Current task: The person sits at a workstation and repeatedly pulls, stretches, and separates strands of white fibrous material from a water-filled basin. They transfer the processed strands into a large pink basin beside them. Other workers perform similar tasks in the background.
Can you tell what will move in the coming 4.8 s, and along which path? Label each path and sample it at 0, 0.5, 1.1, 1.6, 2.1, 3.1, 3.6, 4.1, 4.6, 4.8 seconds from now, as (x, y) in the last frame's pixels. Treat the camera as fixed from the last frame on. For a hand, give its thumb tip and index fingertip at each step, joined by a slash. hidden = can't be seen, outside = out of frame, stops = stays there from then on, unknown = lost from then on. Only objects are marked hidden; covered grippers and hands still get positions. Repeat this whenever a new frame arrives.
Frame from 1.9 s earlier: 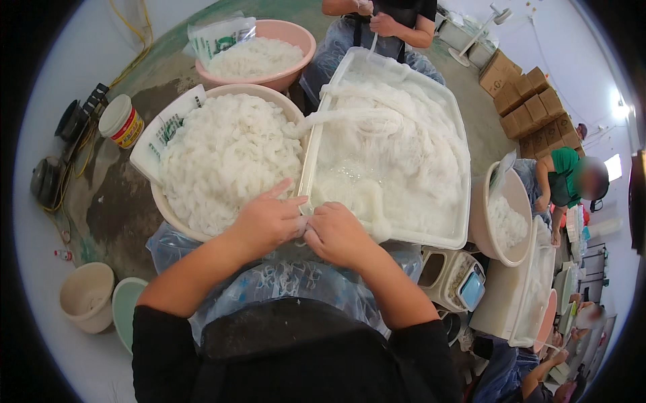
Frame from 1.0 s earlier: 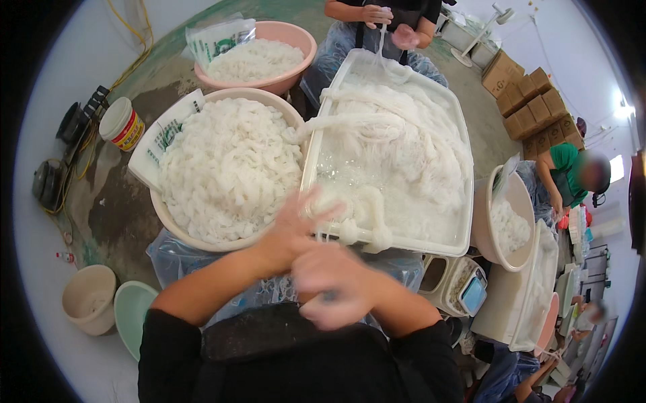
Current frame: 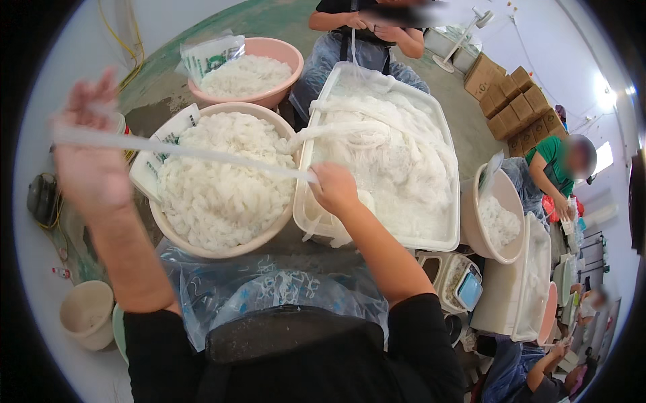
white translucent noodle strand: (192, 153) (281, 194) (282, 220) (293, 223) (298, 234) (293, 229) (329, 228) (287, 232) (300, 235) (290, 236)
left hand: (61, 119)/(84, 84) (223, 187)/(232, 164) (282, 215)/(300, 221) (270, 212)/(280, 215) (281, 221)/(280, 203) (280, 232)/(283, 231) (266, 212)/(272, 211) (288, 233)/(293, 214) (289, 234)/(290, 230) (267, 213)/(277, 220)
right hand: (309, 172)/(312, 169) (367, 122)/(358, 110) (296, 243)/(291, 232) (315, 238)/(315, 227) (316, 264)/(317, 262) (318, 244)/(314, 230) (325, 237)/(328, 240) (305, 258)/(295, 251) (312, 250)/(310, 239) (314, 240)/(317, 227)

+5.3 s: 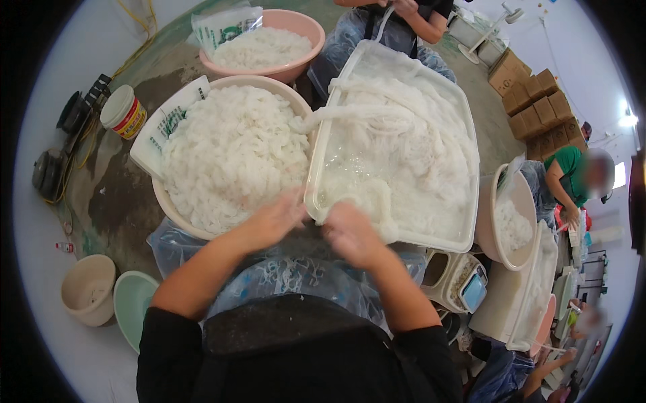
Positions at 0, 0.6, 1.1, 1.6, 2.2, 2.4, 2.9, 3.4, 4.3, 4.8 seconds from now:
white translucent noodle strand: (321, 214) (310, 232) (358, 125) (465, 104) (313, 214) (301, 206) (311, 225) (287, 219) (300, 231) (300, 218)
left hand: (300, 207)/(307, 193) (309, 228)/(311, 230) (354, 67)/(344, 86) unknown
right hand: (334, 236)/(333, 230) (312, 265)/(305, 250) (345, 175)/(339, 173) (522, 2)/(485, 16) (326, 244)/(324, 247) (315, 240)/(314, 232) (317, 238)/(319, 231) (311, 248)/(309, 242) (312, 241)/(310, 236) (319, 248)/(318, 238)

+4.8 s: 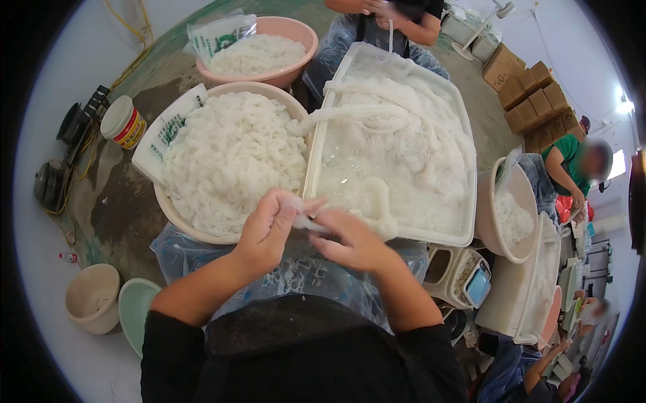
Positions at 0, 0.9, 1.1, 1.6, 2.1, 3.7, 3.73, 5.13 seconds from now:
white translucent noodle strand: (301, 215) (310, 211) (309, 221) (315, 211) (311, 208) (303, 208) (303, 209) (250, 3)
left hand: (286, 203)/(293, 205) (313, 222)/(305, 220) (311, 228)/(314, 232) (309, 207)/(315, 204) (305, 200)/(314, 197) (292, 216)/(299, 224) (292, 218)/(299, 227) (41, 179)/(46, 202)
right hand: (320, 244)/(320, 235) (310, 259)/(307, 236) (311, 267)/(302, 249) (328, 229)/(325, 226) (320, 234)/(319, 222) (311, 256)/(311, 242) (309, 261)/(306, 248) (438, 14)/(422, 28)

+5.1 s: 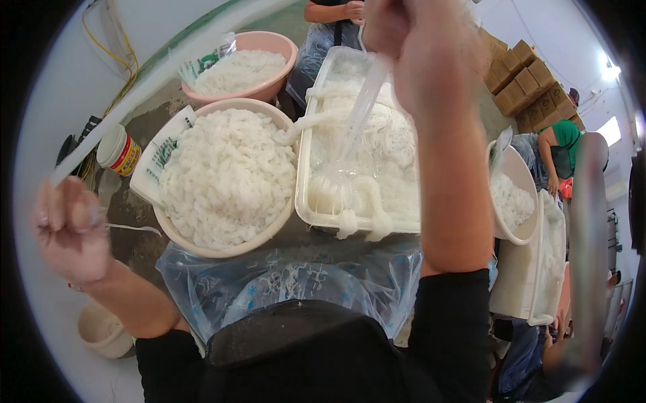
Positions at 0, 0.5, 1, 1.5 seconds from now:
white translucent noodle strand: (202, 35) (292, 228) (289, 220) (289, 230)
left hand: (47, 206)/(53, 226) (275, 223)/(272, 243) (290, 213)/(303, 208) (275, 223)/(281, 220)
right hand: (373, 5)/(364, 22) (311, 246)/(312, 245) (297, 234)/(295, 227) (313, 247)/(312, 233)

